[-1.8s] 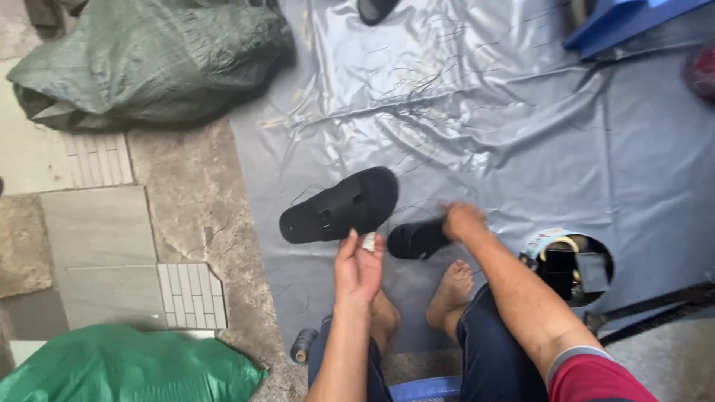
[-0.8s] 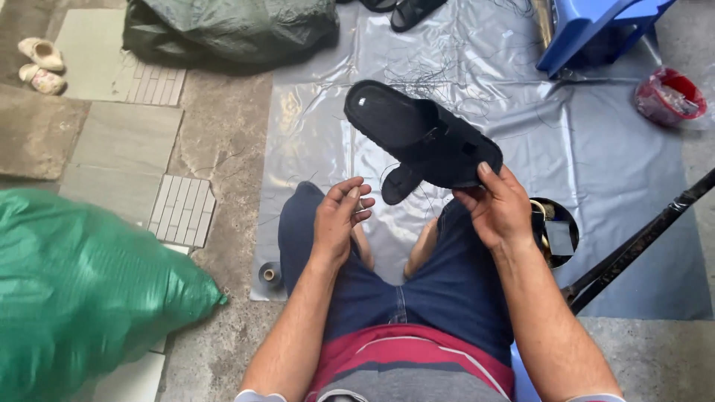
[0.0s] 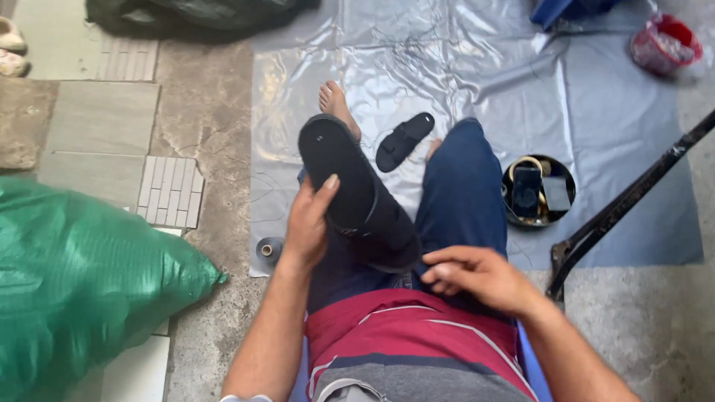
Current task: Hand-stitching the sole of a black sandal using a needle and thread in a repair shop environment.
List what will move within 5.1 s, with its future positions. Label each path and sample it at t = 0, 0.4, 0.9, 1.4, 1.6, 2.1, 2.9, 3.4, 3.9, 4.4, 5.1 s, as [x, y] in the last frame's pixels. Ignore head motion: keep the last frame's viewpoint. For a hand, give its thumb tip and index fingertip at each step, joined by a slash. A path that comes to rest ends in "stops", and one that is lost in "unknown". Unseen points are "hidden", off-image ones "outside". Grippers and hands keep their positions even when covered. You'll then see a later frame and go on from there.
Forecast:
black slide sandal: [357, 195] [425, 253] [423, 211] [417, 217] [405, 235] [392, 254] stops
black smartphone: [526, 191] [526, 191] [526, 191] [526, 185] [535, 183] [558, 179] [560, 184] [559, 182] [556, 183] [576, 190] [563, 183]
left hand: [328, 179]/[330, 158] [422, 243]/[424, 225] [420, 194]/[415, 204] [404, 57]/[391, 75] [395, 64]/[380, 77] [386, 74]/[372, 83] stops
right hand: [436, 272]/[425, 260] [571, 209]/[564, 206] [545, 208]/[544, 207] [512, 189]/[548, 177] [519, 187]/[559, 173] [542, 186]/[582, 170] [515, 208]/[524, 204] [538, 197]/[579, 184] [536, 197]/[573, 188] [553, 203]/[590, 195] [548, 199]/[583, 184]

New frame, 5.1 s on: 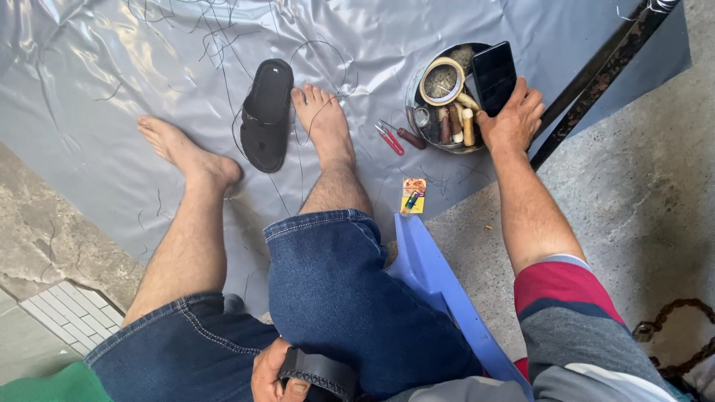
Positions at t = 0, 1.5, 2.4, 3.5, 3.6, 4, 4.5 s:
brown-handled stitching awl: [410, 137] [410, 137] [410, 137] [405, 138] [400, 145] [460, 108] [454, 91]
left hand: [141, 119]/[142, 125] [135, 123]/[139, 128] [129, 128]/[135, 131] [127, 122]/[135, 128] [127, 121]/[132, 125] [120, 127]/[127, 131] [124, 126]/[129, 130]
right hand: [481, 117]/[521, 80] [466, 120]/[469, 93] [437, 119]/[451, 111] [405, 143]/[406, 137] [390, 152]/[402, 143] [442, 112]/[447, 107] [441, 98]/[446, 94]

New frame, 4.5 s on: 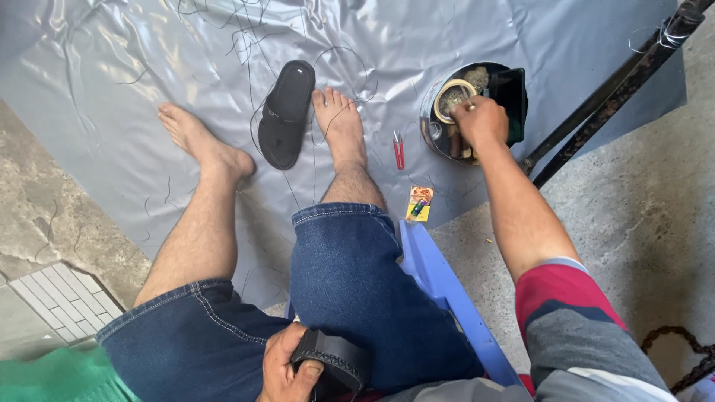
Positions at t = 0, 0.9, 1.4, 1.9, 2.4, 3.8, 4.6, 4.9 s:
black slide sandal: [332, 360] [329, 362] [337, 369] [336, 377] outside outside outside outside
black smartphone: [508, 100] [470, 97] [467, 80] [481, 94] [479, 116] stops
brown-handled stitching awl: [469, 106] [507, 103] [480, 83] [501, 91] outside outside outside outside
left hand: [161, 106]/[160, 112] [154, 113]/[156, 122] [152, 152]/[161, 155] [153, 155]/[158, 155] outside/[248, 394] outside outside outside
right hand: [457, 111]/[461, 108] [486, 103]/[492, 92] [450, 104]/[489, 70] [459, 109]/[511, 76] outside outside outside outside

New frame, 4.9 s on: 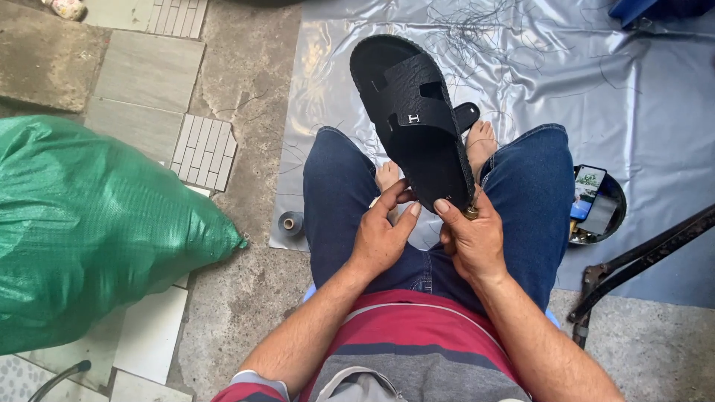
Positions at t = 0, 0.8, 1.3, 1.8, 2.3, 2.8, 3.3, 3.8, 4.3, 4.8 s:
black slide sandal: [413, 123] [454, 223] [502, 246] [429, 233] [406, 232] [427, 251] [435, 236] [471, 232] [457, 246] [445, 223]
brown-handled stitching awl: [471, 210] [500, 174] [545, 154] [436, 154] [537, 250] [533, 301] [558, 204] [506, 181] [481, 181] [462, 165]
black stitching thread: [404, 205] [337, 260] [322, 245] hidden hidden hidden hidden hidden [451, 221] [416, 207]
left hand: [418, 209]/[410, 180] [251, 287]/[262, 282] [92, 278]/[77, 265] [435, 252]/[418, 199] [394, 251]/[384, 211] [418, 273]/[415, 233] [424, 260]/[423, 232] [455, 246]/[455, 208] [432, 235]/[442, 224] [435, 209]/[441, 182]
right hand: [436, 201]/[449, 198] [488, 182]/[483, 170] [504, 172]/[513, 169] [414, 162]/[425, 156] [512, 246]/[531, 231] [498, 295]/[506, 272] [536, 194]/[544, 179] [464, 185]/[471, 140] [461, 186]/[451, 171] [445, 170]/[440, 157]

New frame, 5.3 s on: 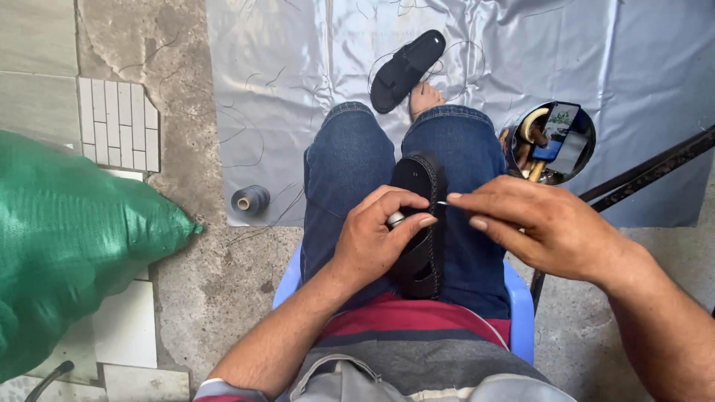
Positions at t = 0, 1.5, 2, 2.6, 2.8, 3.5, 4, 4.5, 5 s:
black stitching thread: [335, 214] [327, 216] [327, 218] [333, 224] [335, 225] [339, 229] [337, 226] [420, 212] [444, 201]
left hand: [431, 220]/[425, 206] [424, 224]/[416, 205] [424, 227]/[424, 211] [438, 224]/[438, 213] [440, 224]/[440, 212] [444, 223]/[443, 212] [442, 221]/[441, 207] [405, 222]/[402, 218] [439, 203]/[443, 202]
right hand: [480, 226]/[450, 198] [463, 230]/[444, 206] [477, 222]/[448, 201] [485, 218]/[454, 200] [487, 218]/[456, 200] [472, 211]/[460, 200] [470, 205]/[459, 199] [463, 215]/[450, 197] [462, 218]/[443, 194]

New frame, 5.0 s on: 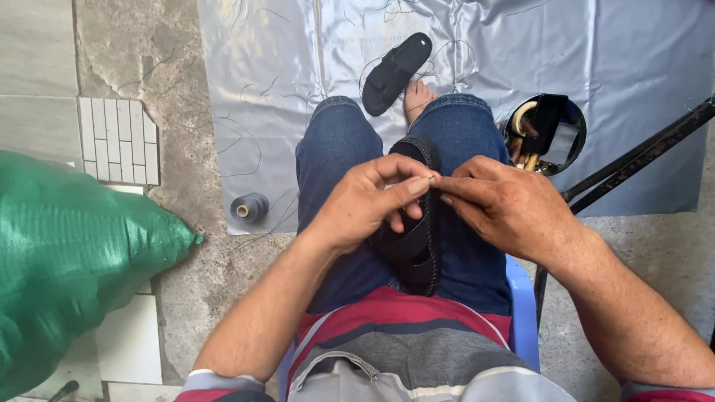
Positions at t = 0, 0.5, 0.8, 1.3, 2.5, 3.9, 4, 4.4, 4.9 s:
brown-handled stitching awl: [445, 188] [443, 186] [447, 187] [444, 189] [466, 190] [452, 176] [449, 176] [441, 173] [450, 176]
black stitching thread: [429, 181] [417, 179] [418, 181] [414, 224] [420, 199] [433, 186] [433, 187] [428, 185] [414, 191]
left hand: [424, 183]/[429, 182] [407, 177]/[400, 160] [401, 185]/[394, 175] [384, 256]/[396, 246] [422, 229]/[421, 194] [432, 197]/[434, 181] [433, 197]/[434, 178] [431, 197]/[431, 178] [403, 200]/[408, 199]
right hand: [450, 200]/[430, 178] [447, 196]/[438, 184] [465, 205]/[442, 189] [459, 200]/[440, 184] [486, 210]/[458, 177] [473, 189]/[447, 168] [471, 186]/[445, 166] [459, 179]/[438, 168] [463, 189]/[443, 164]

